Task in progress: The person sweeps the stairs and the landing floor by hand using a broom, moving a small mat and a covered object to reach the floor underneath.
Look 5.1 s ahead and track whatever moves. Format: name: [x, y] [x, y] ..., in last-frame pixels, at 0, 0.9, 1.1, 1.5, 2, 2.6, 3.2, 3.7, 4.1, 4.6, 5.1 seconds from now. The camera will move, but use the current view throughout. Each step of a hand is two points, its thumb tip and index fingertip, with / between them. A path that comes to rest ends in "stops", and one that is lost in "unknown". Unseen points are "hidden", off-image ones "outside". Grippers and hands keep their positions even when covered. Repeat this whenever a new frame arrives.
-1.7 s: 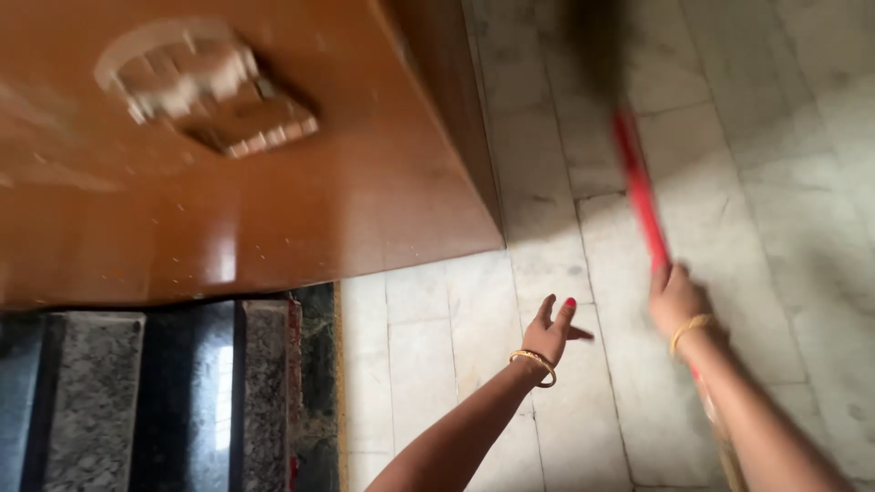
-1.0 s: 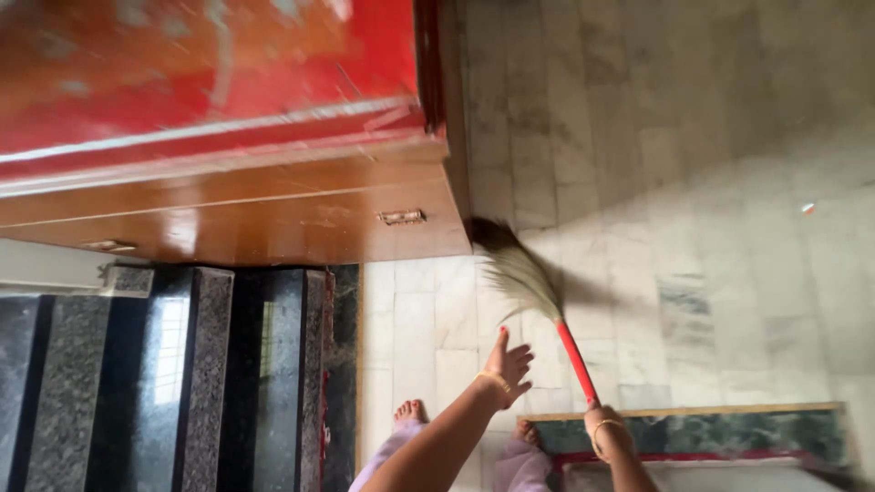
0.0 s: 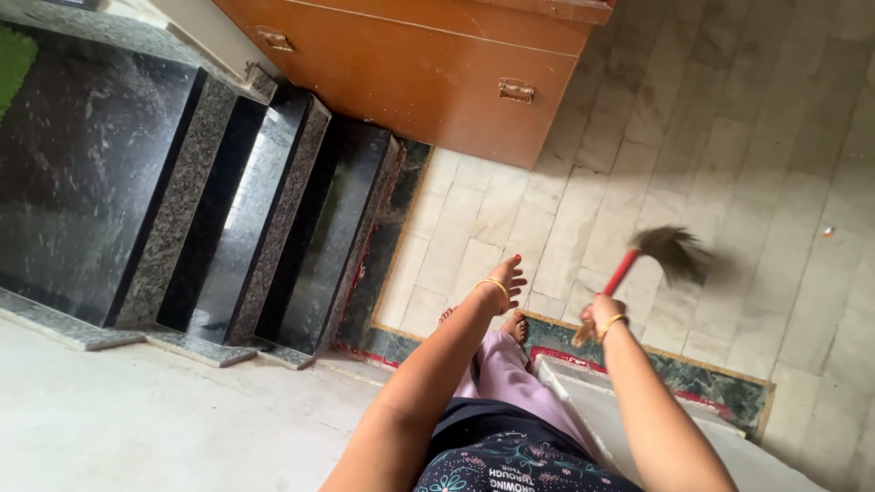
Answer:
grass broom with red handle: [628, 261] [615, 244] [577, 224] [489, 237] [581, 185] [574, 120] [632, 57] outside outside outside outside
left hand: [520, 257]/[524, 272] [481, 255]/[488, 272] [494, 252]/[503, 271] [492, 249]/[498, 269] [537, 237]/[542, 250] [628, 166]/[617, 154] [670, 107]/[670, 69] [658, 81]/[650, 101] [698, 70]/[694, 83] outside outside
right hand: [596, 293]/[593, 296] [579, 275]/[579, 281] [542, 293]/[540, 297] [532, 294]/[529, 307] [567, 276]/[568, 281] [601, 201]/[601, 210] [646, 136]/[650, 148] [655, 93]/[648, 98] [727, 63]/[713, 75] outside/[711, 7] outside

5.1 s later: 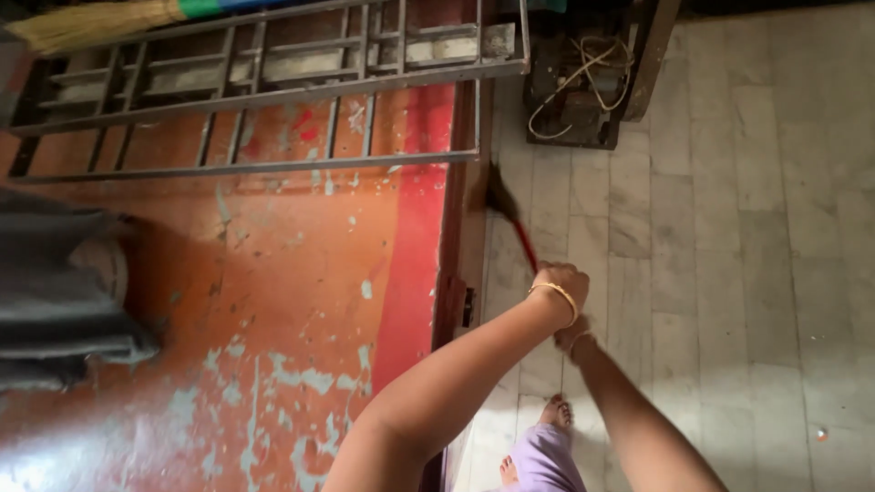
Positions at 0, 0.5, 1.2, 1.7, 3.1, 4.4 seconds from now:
grass broom with red handle: [522, 235] [517, 219] [541, 239] [662, 262] [630, 400] outside
left hand: [570, 310]/[571, 289] [566, 304]/[569, 274] [570, 294]/[616, 234] [577, 272]/[651, 241] outside/[580, 413] outside
right hand: [543, 304]/[552, 327] [541, 290]/[545, 303] [570, 323]/[569, 326] [603, 336]/[623, 334] outside outside

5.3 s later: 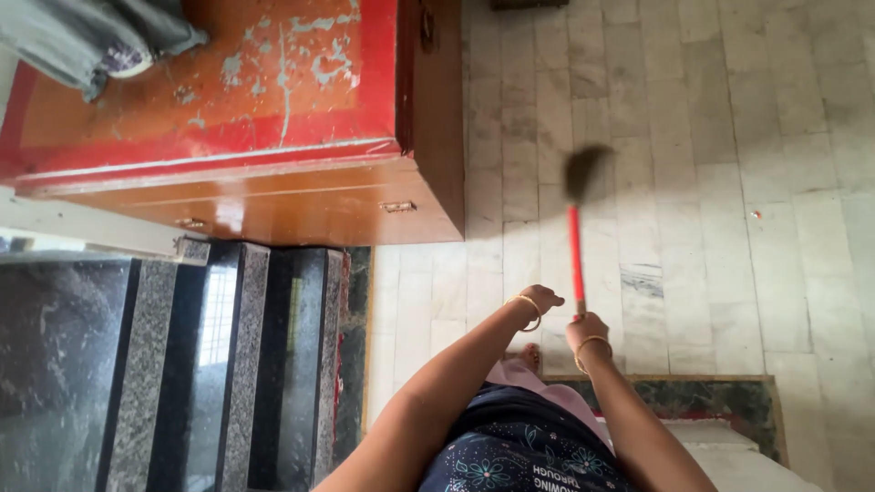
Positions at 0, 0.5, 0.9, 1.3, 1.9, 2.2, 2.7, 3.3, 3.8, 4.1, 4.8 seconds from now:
grass broom with red handle: [574, 223] [591, 277] [561, 226] [614, 260] [536, 137] [557, 106] outside outside outside outside outside
left hand: [565, 301]/[559, 295] [532, 302]/[535, 299] [572, 294]/[570, 302] [571, 270]/[575, 265] [595, 208]/[595, 224] [584, 145]/[588, 154] [637, 86]/[636, 96] [708, 39]/[691, 44] outside/[716, 25] outside/[686, 17] outside/[727, 4]
right hand: [575, 314]/[577, 320] [619, 347]/[621, 373] [591, 329]/[592, 333] [646, 332]/[650, 345] [582, 229]/[587, 237] [602, 160]/[609, 176] [661, 76]/[648, 98] [706, 69]/[702, 84] [760, 39]/[741, 63] [700, 15]/[696, 36] [812, 12]/[790, 41]

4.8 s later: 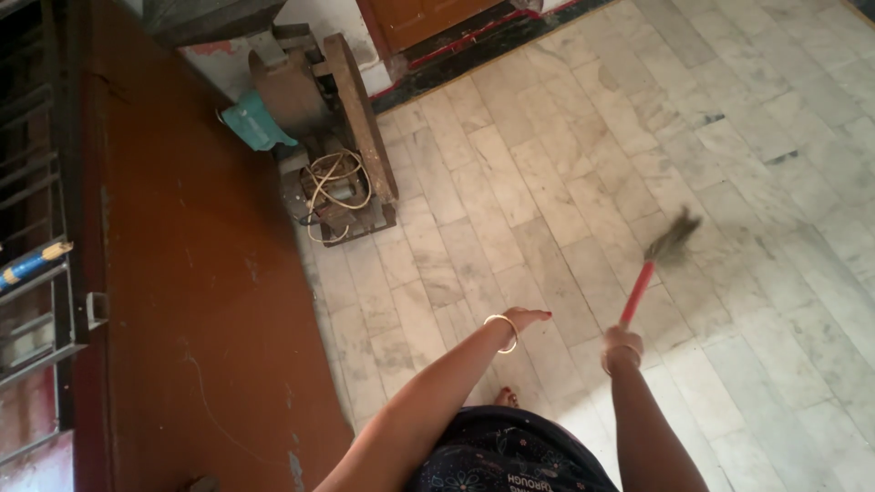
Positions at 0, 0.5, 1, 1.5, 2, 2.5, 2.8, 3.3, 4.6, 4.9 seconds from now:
grass broom with red handle: [644, 273] [453, 230] [540, 162] [425, 156] [489, 116] [469, 168] [525, 151] [450, 162] [502, 154] [559, 199]
left hand: [549, 317]/[537, 319] [527, 276]/[526, 282] [518, 234]/[522, 238] [480, 188]/[483, 200] [486, 199]/[491, 204] [491, 215]/[492, 220] [502, 214]/[502, 221] [479, 200]/[487, 205] [502, 201]/[502, 207] [526, 227]/[520, 231]
right hand: [610, 322]/[606, 342] [512, 299]/[513, 298] [524, 214]/[517, 234] [473, 205]/[480, 215] [480, 202]/[482, 203] [481, 230]/[474, 238] [484, 223]/[481, 231] [480, 222]/[483, 224] [483, 218]/[489, 220] [488, 232]/[493, 233]

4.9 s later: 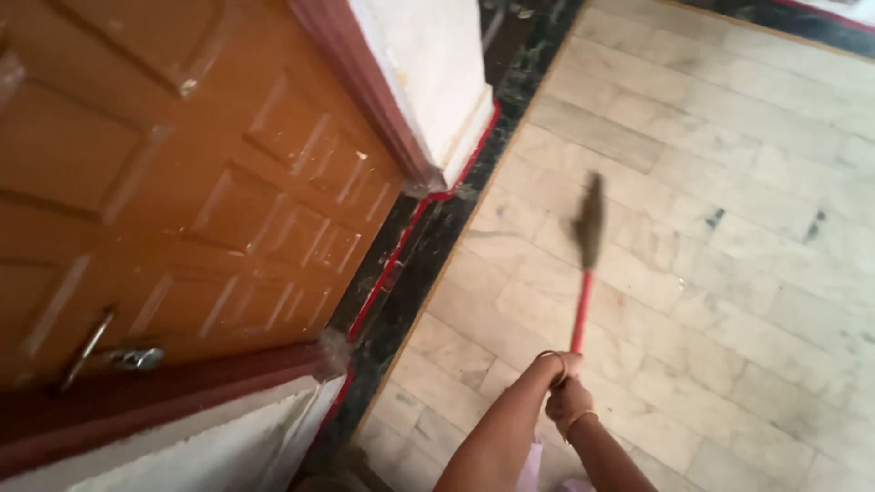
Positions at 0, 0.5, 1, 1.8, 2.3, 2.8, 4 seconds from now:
grass broom with red handle: [585, 284] [470, 295] [590, 318] [592, 314] [548, 280] [682, 319] [696, 184]
left hand: [582, 351]/[583, 364] [529, 379]/[535, 392] [597, 396]/[599, 415] [593, 359]/[597, 372] [590, 355]/[592, 364] [673, 343]/[674, 364] [651, 253]/[649, 282]
right hand: [551, 402]/[555, 393] [530, 411]/[531, 407] [571, 415]/[568, 427] [598, 408]/[590, 409] [583, 390]/[582, 372] [643, 384]/[655, 367] [620, 318]/[625, 309]

